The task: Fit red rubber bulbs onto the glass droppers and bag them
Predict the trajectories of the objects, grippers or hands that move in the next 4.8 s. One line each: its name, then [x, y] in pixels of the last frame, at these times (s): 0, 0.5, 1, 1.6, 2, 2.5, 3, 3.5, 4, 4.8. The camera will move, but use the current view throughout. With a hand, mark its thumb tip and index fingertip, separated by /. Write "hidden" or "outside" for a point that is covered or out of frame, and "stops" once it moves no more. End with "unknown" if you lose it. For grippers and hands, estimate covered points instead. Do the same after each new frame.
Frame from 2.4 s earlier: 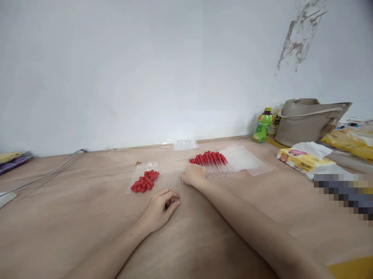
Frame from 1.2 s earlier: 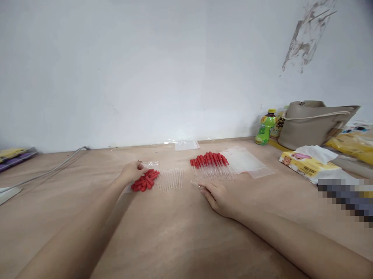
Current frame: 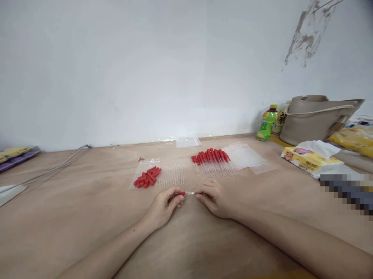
glass dropper tube: [194, 194] [195, 196] [193, 193] [193, 197] [194, 198] [205, 170] [197, 171] hidden hidden hidden
red rubber bulb: [180, 194] [182, 200] [179, 195] [179, 199] [180, 199] [197, 160] [194, 160] [191, 159] stops
glass dropper tube: hidden hidden hidden hidden hidden [184, 176] [184, 176] [184, 175] [187, 172] [203, 181]
left hand: [182, 196]/[185, 198] [186, 202]/[187, 205] [182, 198]/[185, 195] [183, 202]/[186, 200] [183, 201]/[186, 200] [178, 197]/[181, 195] [179, 199]/[182, 198] [178, 199]/[182, 198] [175, 195]/[178, 193] [150, 179]/[151, 177]
right hand: [199, 196]/[194, 196] [201, 195]/[195, 198] [202, 193]/[199, 195] [197, 196]/[195, 199] [195, 197]/[195, 202] [206, 172]/[206, 177] [199, 164]/[202, 167] [186, 169]/[190, 170] [188, 168]/[191, 170] [209, 184]/[205, 183]

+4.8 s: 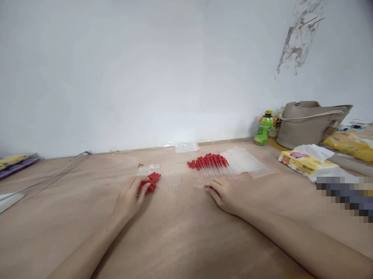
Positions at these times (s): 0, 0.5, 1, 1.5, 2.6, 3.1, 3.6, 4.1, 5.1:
glass dropper tube: [202, 187] [193, 198] [194, 204] [193, 201] [194, 205] [207, 177] [198, 174] hidden hidden
red rubber bulb: [143, 184] [178, 200] [182, 208] [180, 206] [179, 208] [197, 168] [195, 164] hidden hidden
glass dropper tube: hidden hidden hidden hidden hidden hidden [181, 181] [182, 180] [201, 185]
left hand: [149, 185]/[151, 183] [182, 203]/[184, 201] [185, 209]/[189, 211] [185, 208]/[187, 207] [185, 209]/[187, 208] [181, 205]/[184, 198] [180, 207]/[184, 206] [180, 207]/[185, 206] [154, 186]/[145, 176]
right hand: [208, 189]/[204, 188] [201, 200]/[198, 200] [200, 203]/[193, 203] [200, 201]/[195, 203] [197, 205]/[194, 208] [211, 178]/[211, 184] [197, 169]/[202, 174] [184, 175]/[187, 178] [208, 189]/[206, 188]

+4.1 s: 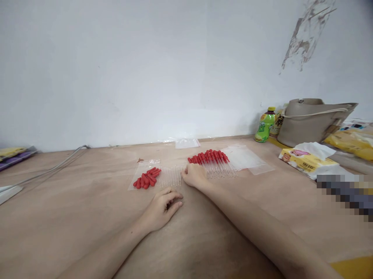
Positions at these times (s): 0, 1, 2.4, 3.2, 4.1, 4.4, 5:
glass dropper tube: [182, 175] [202, 180] [197, 193] [195, 197] [194, 198] [193, 195] [194, 202]
red rubber bulb: hidden [141, 180] [178, 194] [181, 200] [179, 202] [178, 197] [178, 204]
left hand: [180, 202]/[185, 200] [154, 181]/[145, 171] [180, 196]/[183, 194] [184, 202]/[187, 205] [185, 203]/[186, 200] [183, 200]/[184, 196] [184, 205]/[186, 204]
right hand: [185, 171]/[187, 174] [208, 184]/[206, 184] [203, 194]/[198, 193] [199, 197]/[193, 197] [197, 198]/[194, 202] [201, 195]/[199, 197] [198, 200]/[202, 206]

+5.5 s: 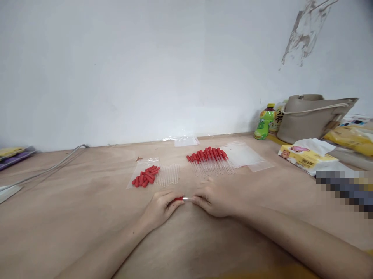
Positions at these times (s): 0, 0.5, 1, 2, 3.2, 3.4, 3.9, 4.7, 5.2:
glass dropper tube: [191, 199] [203, 164] hidden hidden hidden hidden hidden hidden hidden
red rubber bulb: [178, 199] [198, 156] hidden hidden hidden hidden hidden hidden hidden
glass dropper tube: hidden hidden [181, 174] [195, 181] [191, 188] [189, 190] [191, 194] stops
red rubber bulb: hidden hidden hidden [143, 177] [175, 193] [175, 193] [178, 197] stops
left hand: [182, 202]/[186, 199] [179, 199]/[184, 199] [179, 201]/[185, 200] [151, 172]/[144, 172] [179, 195]/[179, 194] [181, 195]/[181, 194] [181, 199]/[183, 200] [181, 198]/[184, 193] [182, 199]/[184, 196]
right hand: [195, 201]/[198, 207] [204, 164]/[207, 171] [184, 172]/[189, 174] [202, 185]/[204, 187] [198, 191]/[193, 190] [197, 193]/[190, 193] [196, 194]/[192, 195] [199, 191]/[197, 193] [196, 193]/[194, 195]

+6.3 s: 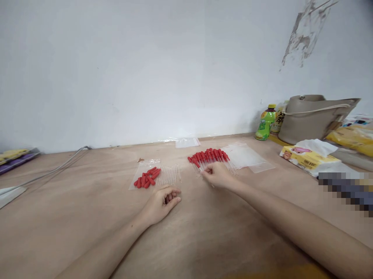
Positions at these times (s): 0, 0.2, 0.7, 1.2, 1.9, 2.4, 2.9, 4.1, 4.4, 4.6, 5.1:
glass dropper tube: [204, 171] [196, 168] hidden hidden hidden hidden hidden hidden hidden hidden hidden
glass dropper tube: hidden hidden hidden [180, 174] [186, 176] [206, 179] [203, 179] [196, 195] [195, 193] [195, 194] [195, 200]
red rubber bulb: hidden hidden hidden hidden hidden [145, 182] [169, 189] [182, 197] [181, 197] [180, 197] [181, 204]
left hand: [179, 197]/[181, 193] [179, 198]/[181, 195] [179, 198]/[182, 196] [179, 198]/[182, 196] [167, 187]/[166, 189] [156, 183]/[151, 180] [167, 194]/[169, 184] [184, 198]/[188, 198] [186, 199]/[188, 199] [185, 200]/[187, 198] [187, 204]/[188, 203]
right hand: [203, 172]/[206, 180] [197, 164]/[199, 171] [193, 162]/[198, 165] [193, 161]/[198, 164] [188, 175]/[190, 176] [208, 182]/[209, 185] [210, 183]/[203, 180] [201, 194]/[196, 197] [201, 192]/[196, 193] [201, 194]/[196, 195] [197, 199]/[197, 203]

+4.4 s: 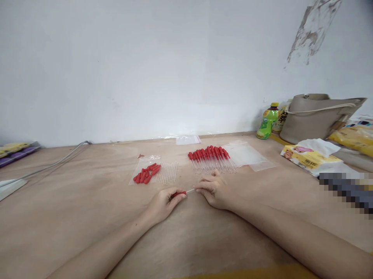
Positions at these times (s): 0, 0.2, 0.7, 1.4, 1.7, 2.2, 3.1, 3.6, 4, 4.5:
glass dropper tube: [195, 189] [194, 190] [195, 197] [206, 177] [201, 157] hidden hidden hidden hidden hidden
red rubber bulb: [180, 193] [179, 193] [180, 200] [192, 172] [197, 148] [194, 154] hidden hidden hidden hidden
glass dropper tube: hidden hidden hidden hidden hidden hidden [182, 171] [192, 169] [201, 177] [199, 177]
red rubber bulb: hidden hidden hidden hidden hidden hidden hidden [160, 171] [161, 170] [182, 189]
clear zip bag with pile of red bulbs: [146, 171] [146, 171] [146, 171] [146, 171] [146, 171] [146, 171] [154, 169] stops
left hand: [185, 195]/[187, 196] [184, 196]/[186, 195] [186, 200]/[187, 199] [181, 199]/[185, 187] [181, 199]/[188, 191] [181, 200]/[188, 193] [163, 169]/[163, 166] [166, 169]/[163, 164] [167, 169]/[165, 169] [180, 190]/[181, 190]
right hand: [200, 189]/[195, 190] [200, 190]/[195, 192] [197, 195]/[196, 200] [206, 177]/[205, 182] [202, 155]/[205, 163] [194, 158]/[197, 162] [187, 171]/[186, 166] [193, 166]/[193, 164] [203, 181]/[197, 179] [203, 181]/[198, 179]

